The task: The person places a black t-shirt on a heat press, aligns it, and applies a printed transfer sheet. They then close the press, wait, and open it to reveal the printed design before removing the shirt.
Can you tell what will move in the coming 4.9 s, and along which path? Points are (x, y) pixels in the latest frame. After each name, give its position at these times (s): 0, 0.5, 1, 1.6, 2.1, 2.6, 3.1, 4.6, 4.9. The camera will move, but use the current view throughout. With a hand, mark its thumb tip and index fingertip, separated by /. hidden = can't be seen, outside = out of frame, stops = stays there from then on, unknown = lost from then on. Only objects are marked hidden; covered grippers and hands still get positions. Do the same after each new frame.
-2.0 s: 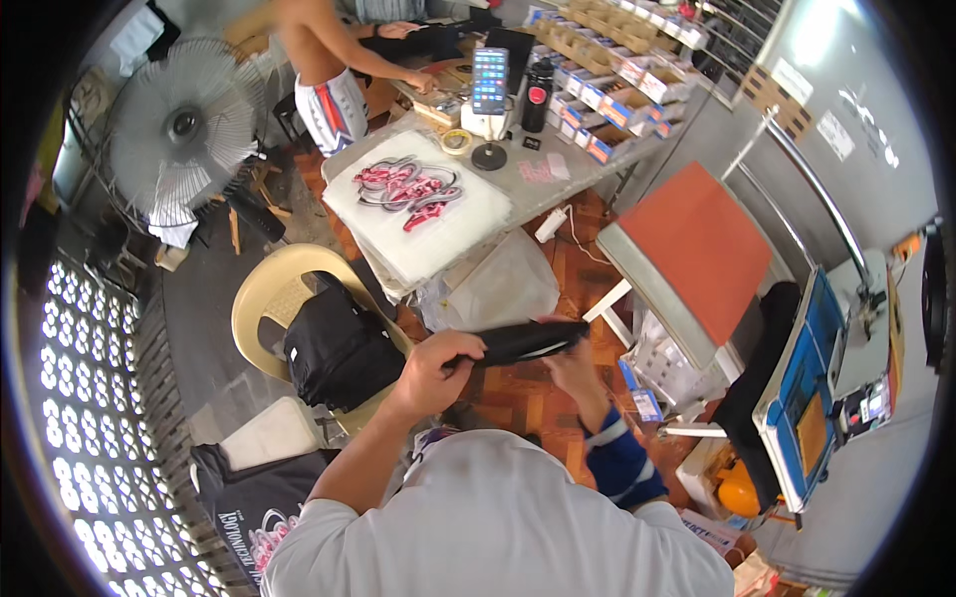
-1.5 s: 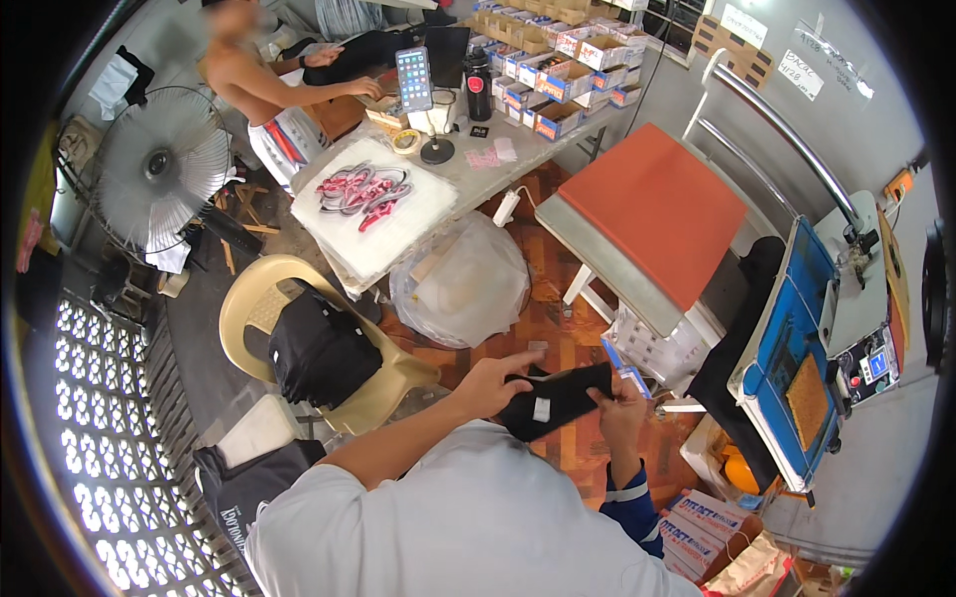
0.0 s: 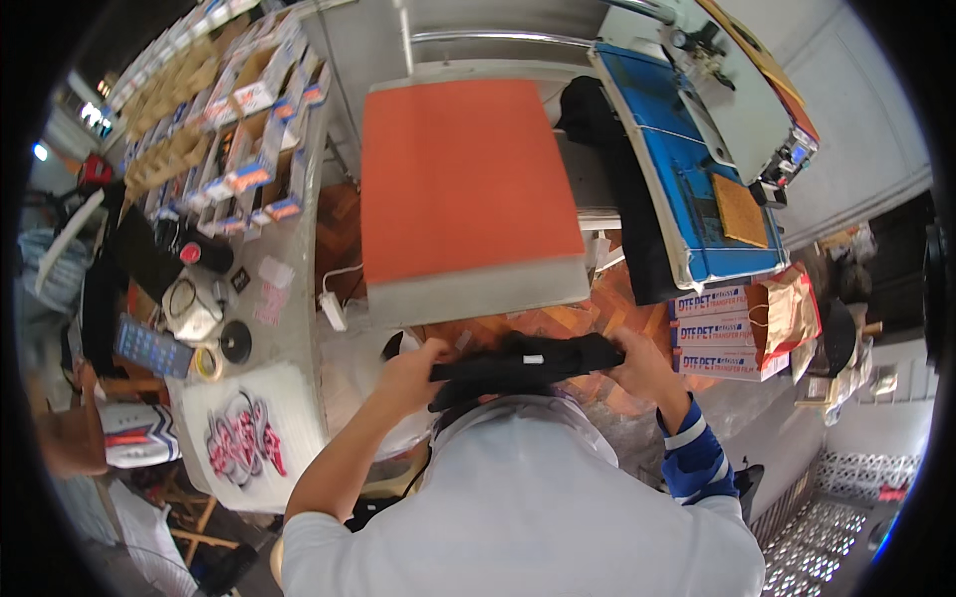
black t-shirt: (523, 363) (518, 263) (436, 240) (384, 247) (413, 156) (447, 116) (420, 127) (362, 242) (380, 189)
left hand: (446, 383)/(442, 364) (327, 339)/(312, 332) (297, 301)/(298, 283) (282, 274)/(276, 262) (246, 271)/(241, 263) (220, 259)/(224, 265) (203, 281)/(212, 278) (234, 272)/(231, 269) (208, 295)/(205, 283)
right hand: (601, 369)/(604, 348) (635, 284)/(642, 272) (653, 250)/(654, 236) (663, 237)/(659, 230) (695, 215)/(691, 218) (700, 222)/(702, 223) (708, 209)/(702, 205) (686, 186)/(685, 188) (719, 207)/(715, 198)

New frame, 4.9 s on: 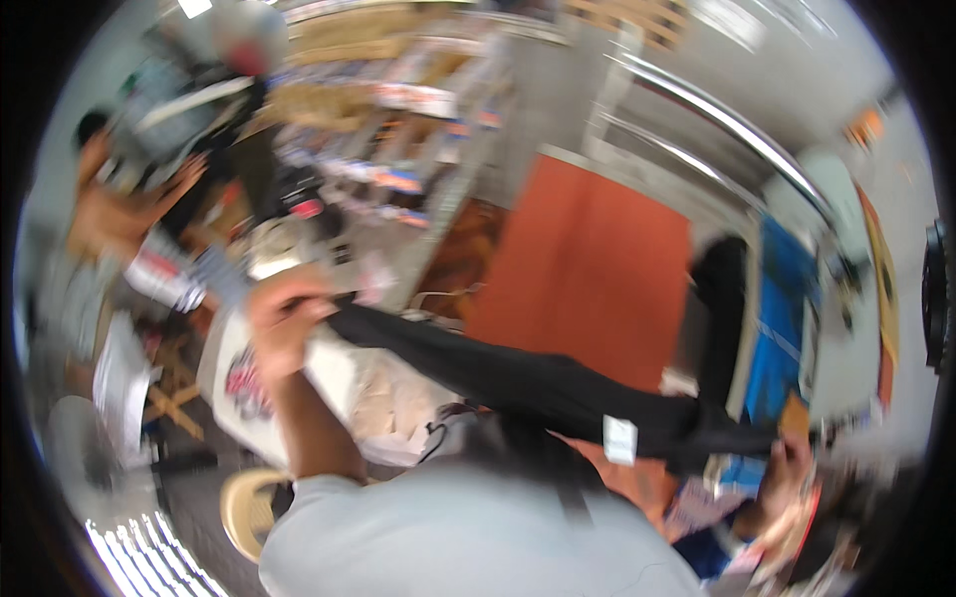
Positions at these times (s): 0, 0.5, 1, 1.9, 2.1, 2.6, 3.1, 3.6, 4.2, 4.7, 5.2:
black t-shirt: (545, 391) (622, 284) (602, 286) (606, 292) (597, 300) (598, 311) (597, 308) (592, 308) (592, 307) (589, 304) (578, 316)
left hand: (324, 304)/(326, 292) (500, 111)/(492, 109) (541, 135)/(534, 135) (491, 336)/(483, 306) (460, 308)/(467, 319) (453, 313)/(458, 316) (448, 317)/(444, 314) (522, 355)/(526, 359) (441, 307)/(451, 314) (439, 313)/(447, 320) (433, 316)/(444, 319)
right hand: (776, 449)/(779, 437) (783, 260)/(786, 257) (734, 232)/(734, 234) (643, 399)/(660, 392) (663, 389)/(649, 385) (670, 368)/(672, 367) (698, 323)/(698, 323) (648, 430)/(642, 430) (676, 406)/(665, 399) (665, 414)/(656, 414) (670, 421)/(662, 416)

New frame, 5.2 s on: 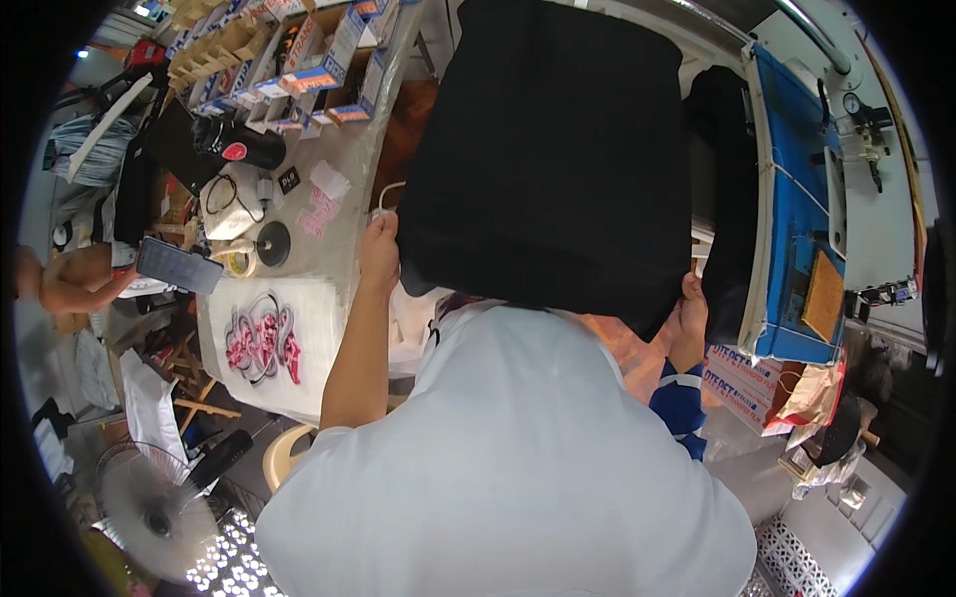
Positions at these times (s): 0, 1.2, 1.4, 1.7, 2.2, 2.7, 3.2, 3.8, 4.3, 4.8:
black t-shirt: (553, 164) (556, 153) (558, 147) (561, 149) (553, 143) (551, 144) (549, 144) (557, 149) (560, 149) (556, 170)
left hand: (391, 210)/(405, 210) (429, 226)/(433, 232) (417, 182)/(420, 188) (456, 28)/(466, 30) (433, 32)/(431, 37) (432, 24)/(427, 32) (432, 33)/(428, 41) (444, 47)/(434, 50) (419, 209)/(431, 221) (397, 227)/(405, 232)
right hand: (687, 268)/(678, 264) (648, 277)/(639, 288) (677, 228)/(672, 243) (703, 92)/(689, 98) (689, 79)/(679, 83) (690, 77)/(682, 86) (683, 81)/(677, 90) (683, 91)/(683, 99) (673, 254)/(657, 250) (682, 275)/(670, 271)

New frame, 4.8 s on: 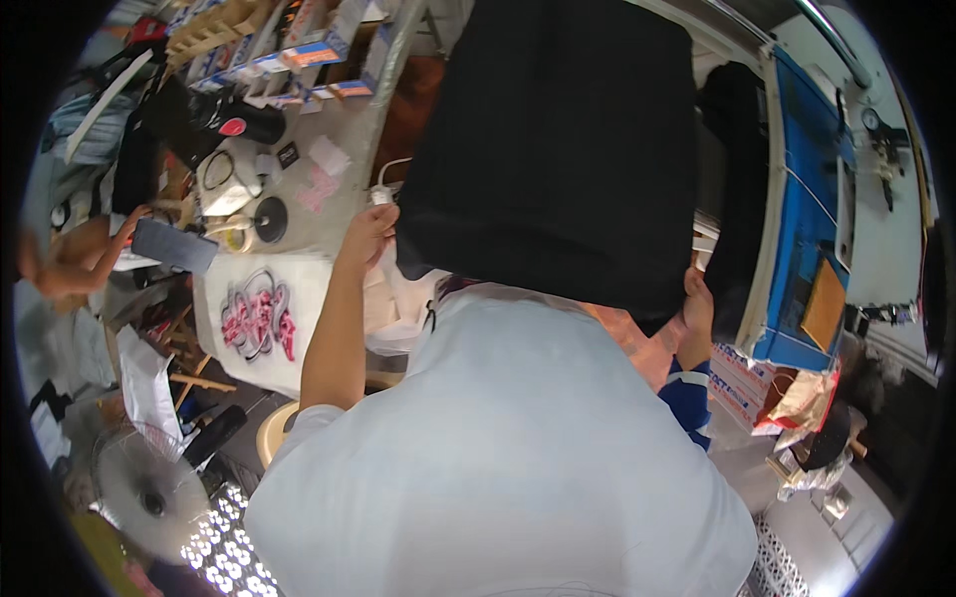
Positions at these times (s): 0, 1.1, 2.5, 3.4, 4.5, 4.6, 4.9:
black t-shirt: (560, 152) (562, 125) stops
left hand: (395, 207)/(403, 212) (515, 296)/(525, 268) (582, 105)/(592, 88) outside (489, 15)/(488, 11) (515, 37)/(515, 31) (568, 110)/(569, 92)
right hand: (685, 266)/(673, 262) (570, 291)/(569, 263) (643, 56)/(653, 44) (602, 25)/(615, 11) (709, 87)/(696, 93) (701, 90)/(682, 93) (685, 101)/(691, 99)

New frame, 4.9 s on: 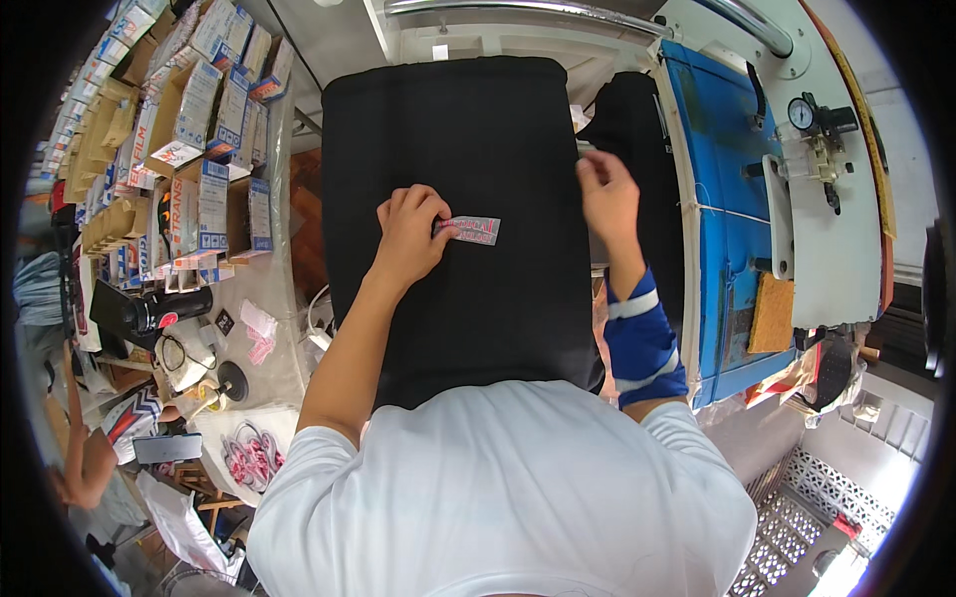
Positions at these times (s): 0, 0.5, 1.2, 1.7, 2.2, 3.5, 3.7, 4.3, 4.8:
small pink printed transfer sheet: (469, 230) (515, 140) (511, 129) stops
left hand: (450, 230)/(445, 212) (484, 162)/(473, 131) (496, 169)/(485, 137) (492, 165)/(478, 133) (491, 164)/(482, 135) (475, 135)/(470, 114) (480, 151)/(477, 133) (483, 158)/(479, 135) (483, 159)/(479, 137)
right hand: (574, 167)/(582, 157) (538, 138)/(543, 130) (526, 169)/(543, 137) stops

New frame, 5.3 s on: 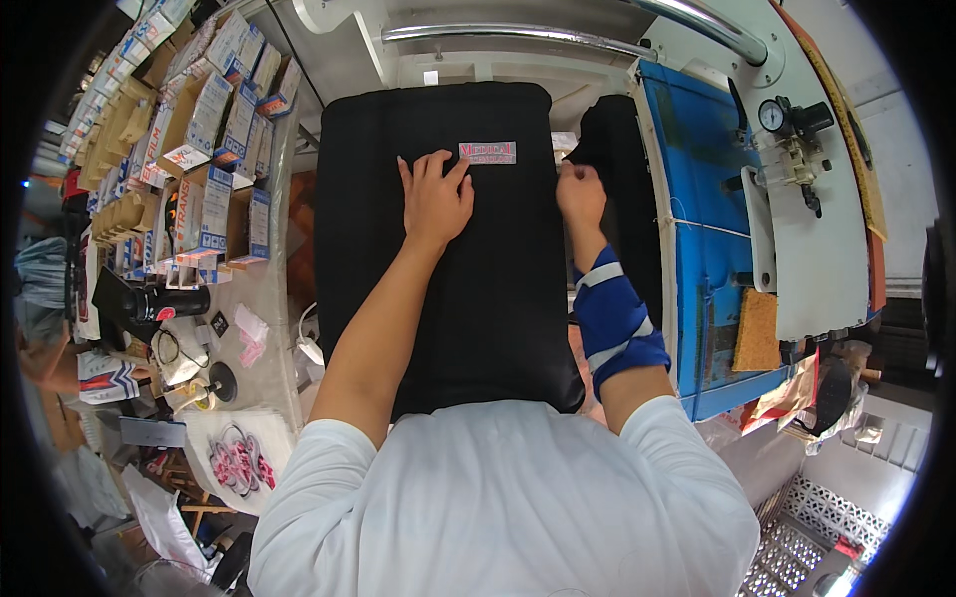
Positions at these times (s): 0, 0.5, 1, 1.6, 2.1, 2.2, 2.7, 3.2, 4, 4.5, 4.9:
left hand: (466, 179)/(465, 159) (466, 180)/(464, 162) (466, 180)/(464, 160) (469, 178)/(466, 159) (467, 178)/(466, 159) (468, 178)/(467, 159) (468, 179)/(466, 160) (467, 179)/(466, 159) (466, 179)/(464, 162) (449, 212)/(450, 198) (379, 298)/(373, 283)
right hand: (554, 165)/(555, 177) (593, 163)/(580, 158) (527, 181)/(543, 155) (495, 185)/(509, 158) (496, 185)/(509, 157) (496, 185)/(509, 157) (495, 187)/(509, 158) (496, 187)/(509, 159) (496, 180)/(508, 156) (609, 247)/(616, 247) (790, 335)/(797, 338)

